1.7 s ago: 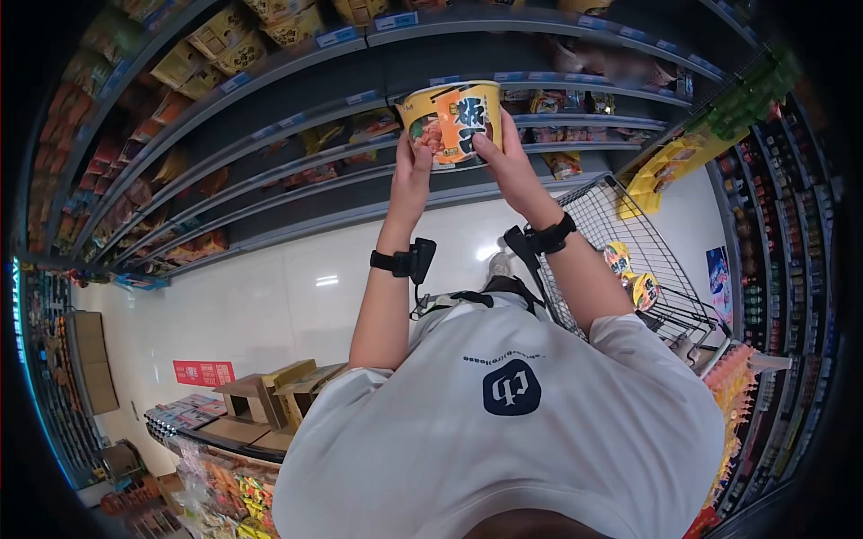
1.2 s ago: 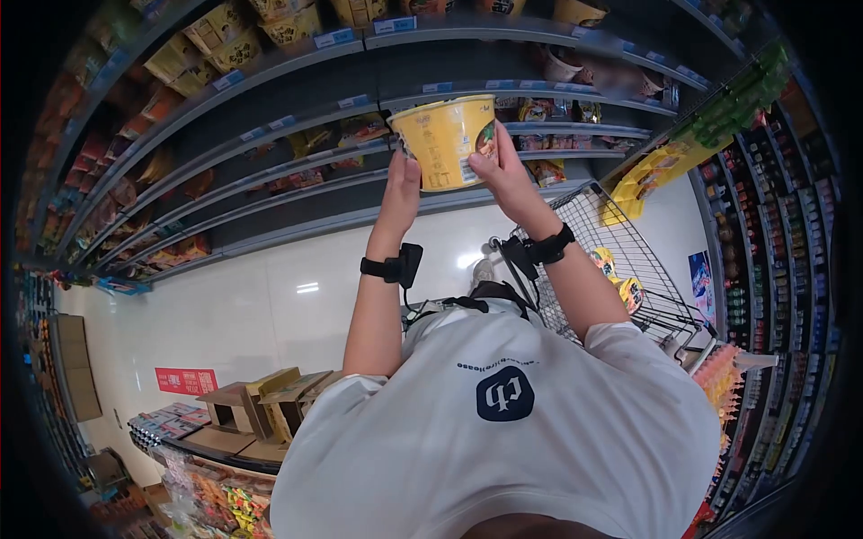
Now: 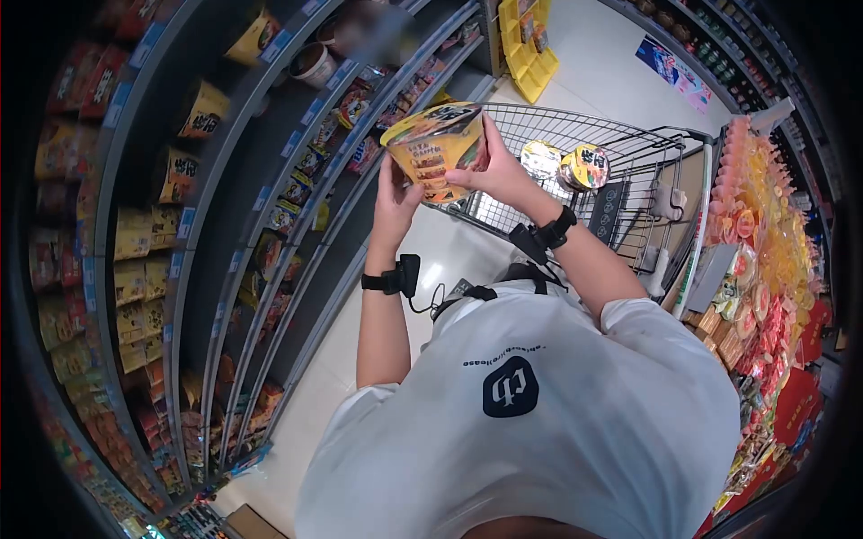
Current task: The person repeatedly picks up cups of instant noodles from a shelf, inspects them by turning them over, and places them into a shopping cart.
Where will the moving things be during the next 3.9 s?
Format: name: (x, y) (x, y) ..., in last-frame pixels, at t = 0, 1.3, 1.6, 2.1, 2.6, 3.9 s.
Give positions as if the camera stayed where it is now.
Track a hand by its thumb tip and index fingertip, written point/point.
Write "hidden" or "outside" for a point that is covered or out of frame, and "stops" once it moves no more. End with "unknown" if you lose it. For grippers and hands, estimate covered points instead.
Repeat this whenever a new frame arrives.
yellow and orange noodle cup: (436, 152) (534, 177) (544, 155) stops
left hand: (423, 180)/(392, 148) (527, 179)/(517, 172) (537, 156)/(525, 153) (515, 169)/(507, 173) (442, 205)/(443, 206) (362, 341)/(363, 342)
right hand: (450, 174)/(471, 110) (543, 180)/(548, 176) (549, 166)/(566, 159) (552, 202)/(553, 202) (546, 228)/(551, 222) (332, 251)/(336, 248)

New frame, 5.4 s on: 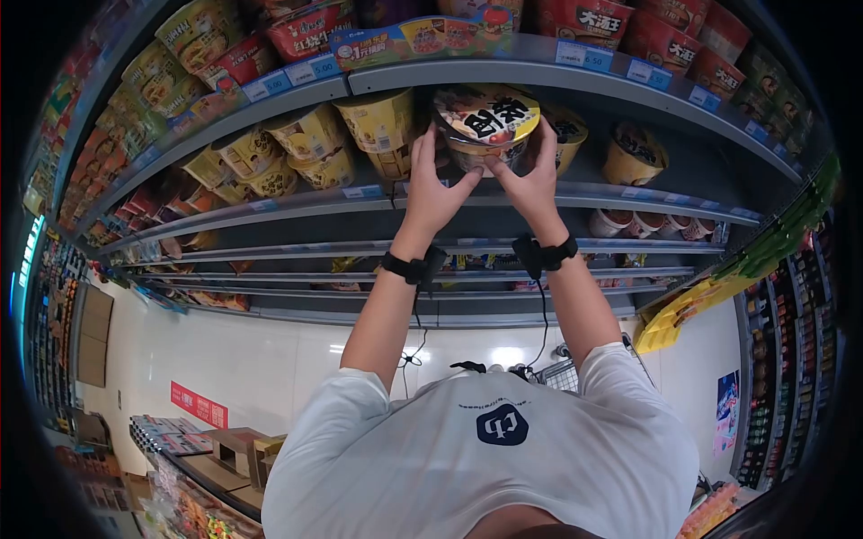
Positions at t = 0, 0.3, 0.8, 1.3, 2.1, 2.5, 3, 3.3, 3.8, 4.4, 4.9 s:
yellow and orange noodle cup: (485, 128) (467, 190) (447, 268) (475, 305) (572, 385) (601, 390) (618, 404) (620, 401) (619, 391) (619, 352) (615, 369)
left hand: (480, 171)/(436, 125) (452, 217)/(415, 174) (439, 290)/(406, 246) (456, 329)/(437, 288) (555, 425)/(547, 378) (598, 433)/(581, 381) (612, 433)/(602, 392) (626, 433)/(605, 394) (625, 416)/(609, 383) (615, 351)/(616, 331) (617, 373)/(619, 335)
right hand: (489, 160)/(536, 116) (516, 186)/(516, 167) (442, 286)/(495, 241) (484, 333)/(518, 297) (611, 434)/(604, 390) (636, 440)/(650, 391) (646, 459)/(668, 408) (632, 447)/(664, 406) (628, 434)/(660, 396) (639, 397)/(667, 368) (626, 401)/(650, 388)

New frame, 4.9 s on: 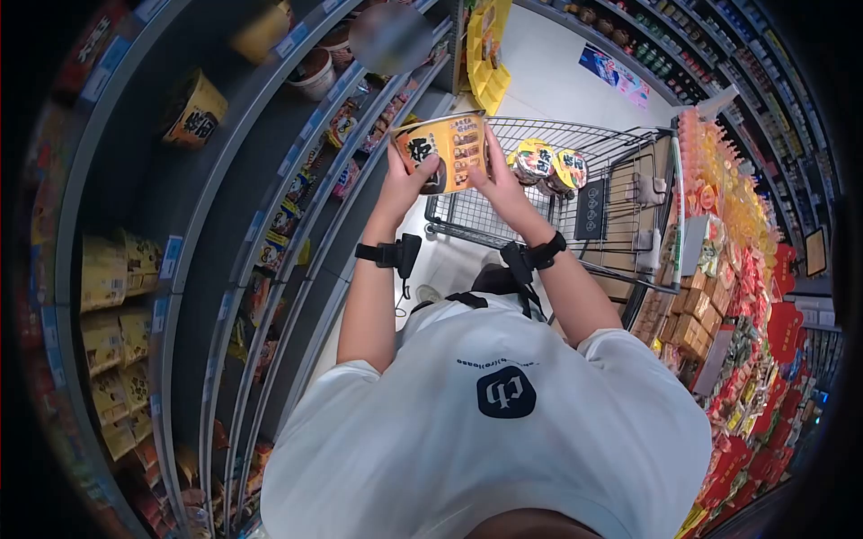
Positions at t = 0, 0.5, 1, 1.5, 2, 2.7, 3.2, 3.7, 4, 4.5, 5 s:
yellow and orange noodle cup: (441, 154) (471, 155) (478, 182) (472, 187) (472, 185) (475, 178) stops
wire shopping cart: (553, 195) (553, 195) (553, 195) (553, 195) (553, 195) (553, 195) (522, 185) (514, 191) (490, 207) (470, 229) (455, 253)
left hand: (436, 158)/(406, 131) (460, 126)/(458, 130) (485, 148)/(473, 140) (478, 158)/(470, 162) (476, 165)/(468, 158) (466, 180)/(463, 179) (404, 387)/(405, 390) (451, 417)/(450, 414) (455, 412)/(460, 411) (377, 421)/(378, 413) (324, 430)/(326, 423)
right hand: (472, 165)/(487, 128) (495, 158)/(511, 125) (507, 153)/(505, 160) (489, 171)/(501, 178) (491, 170)/(493, 175) (493, 196)/(494, 201) (488, 242)/(487, 231) (501, 241)/(498, 244) (492, 267)/(495, 261) (472, 294)/(471, 289) (452, 301)/(458, 297)

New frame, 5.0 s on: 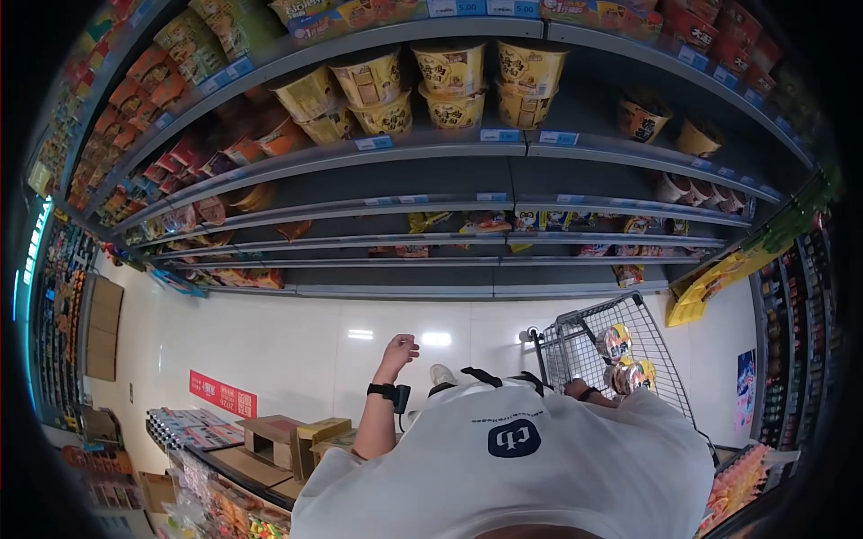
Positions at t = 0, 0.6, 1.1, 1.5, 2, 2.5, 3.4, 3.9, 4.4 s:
pale yellow chicken noodle cup: (531, 66) (531, 66) (531, 66) (531, 66) (533, 65) (531, 137) (474, 189) (510, 206) (530, 234)
wire shopping cart: (614, 364) (598, 370) (600, 343) stops
left hand: (413, 340)/(416, 339) (396, 324)/(398, 322) (416, 273)/(420, 269) (489, 137)/(484, 119) (540, 83)/(511, 60) (543, 164)/(502, 112) (434, 193)/(435, 182) (486, 211)/(481, 195) (518, 243)/(491, 212)
right hand: (563, 388)/(566, 391) (551, 385)/(555, 386) (572, 273)/(575, 262) (568, 120)/(572, 107) (534, 73)/(567, 60) (557, 133)/(565, 111) (494, 197)/(489, 185) (530, 228)/(538, 198) (559, 254)/(556, 222)

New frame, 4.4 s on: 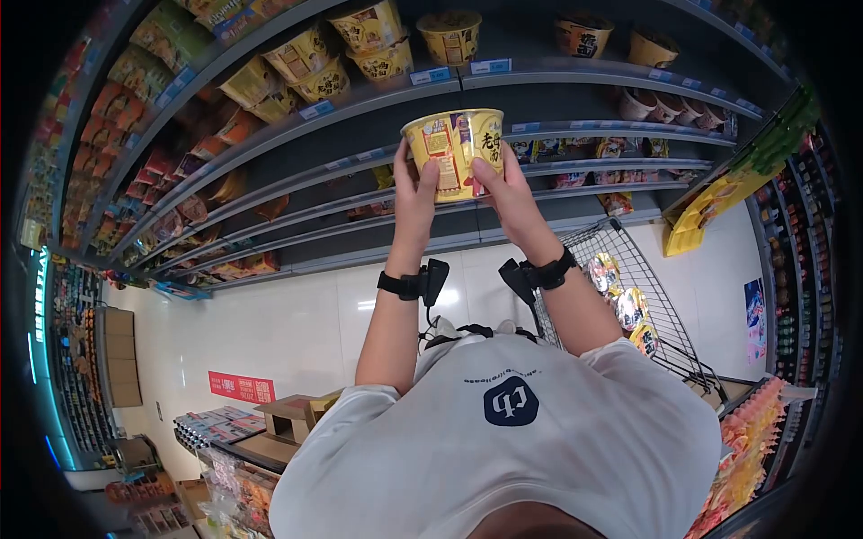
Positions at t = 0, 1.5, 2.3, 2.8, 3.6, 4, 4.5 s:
pale yellow chicken noodle cup: (454, 155) (482, 181) (602, 299) (625, 347) (602, 359) stops
left hand: (435, 163)/(415, 143) (448, 173)/(474, 162) (570, 319)/(598, 268) (614, 338)/(615, 328) (599, 353)/(599, 344) (601, 340)/(595, 341) (573, 296)/(573, 294)
right hand: (473, 164)/(479, 139) (488, 203)/(522, 179) (608, 320)/(603, 313) (625, 360)/(626, 355) (590, 364)/(590, 365) (595, 366)/(591, 365) (582, 372)/(584, 370)

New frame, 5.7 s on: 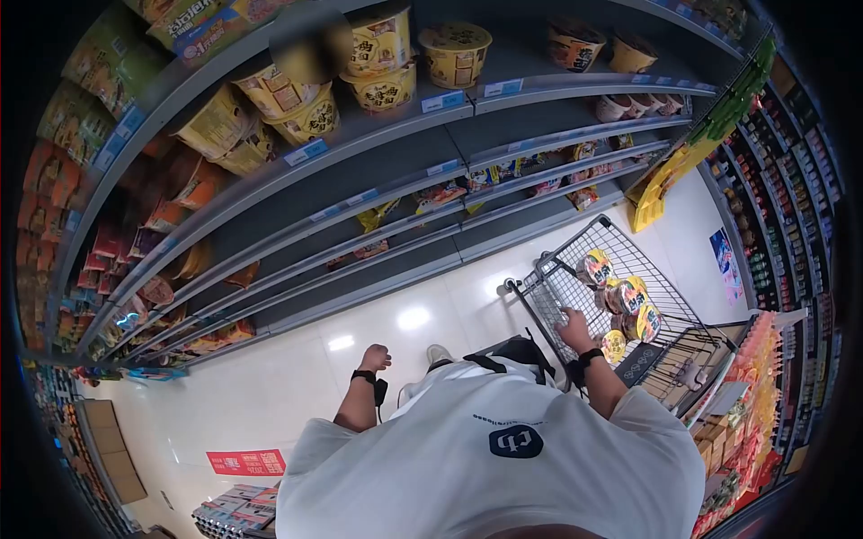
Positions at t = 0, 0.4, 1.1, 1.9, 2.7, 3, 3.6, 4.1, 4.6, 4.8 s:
pale yellow chicken noodle cup: (454, 55) (454, 55) (451, 50) (504, 103) (492, 238) (491, 262) (499, 269) (505, 275) (509, 281) (512, 282)
left hand: (386, 347)/(389, 350) (399, 248)/(399, 242) (476, 76)/(445, 69) (554, 122)/(478, 78) (514, 268)/(458, 234) (477, 311)/(450, 265) (499, 314)/(449, 276) (490, 311)/(461, 266) (474, 308)/(476, 276) (496, 307)/(490, 277)
right hand: (557, 325)/(563, 310) (527, 196)/(523, 183) (463, 60)/(476, 26) (557, 70)/(525, 66) (552, 244)/(528, 213) (562, 287)/(517, 267) (534, 327)/(551, 253) (546, 323)/(544, 259) (541, 327)/(548, 256) (549, 324)/(560, 261)

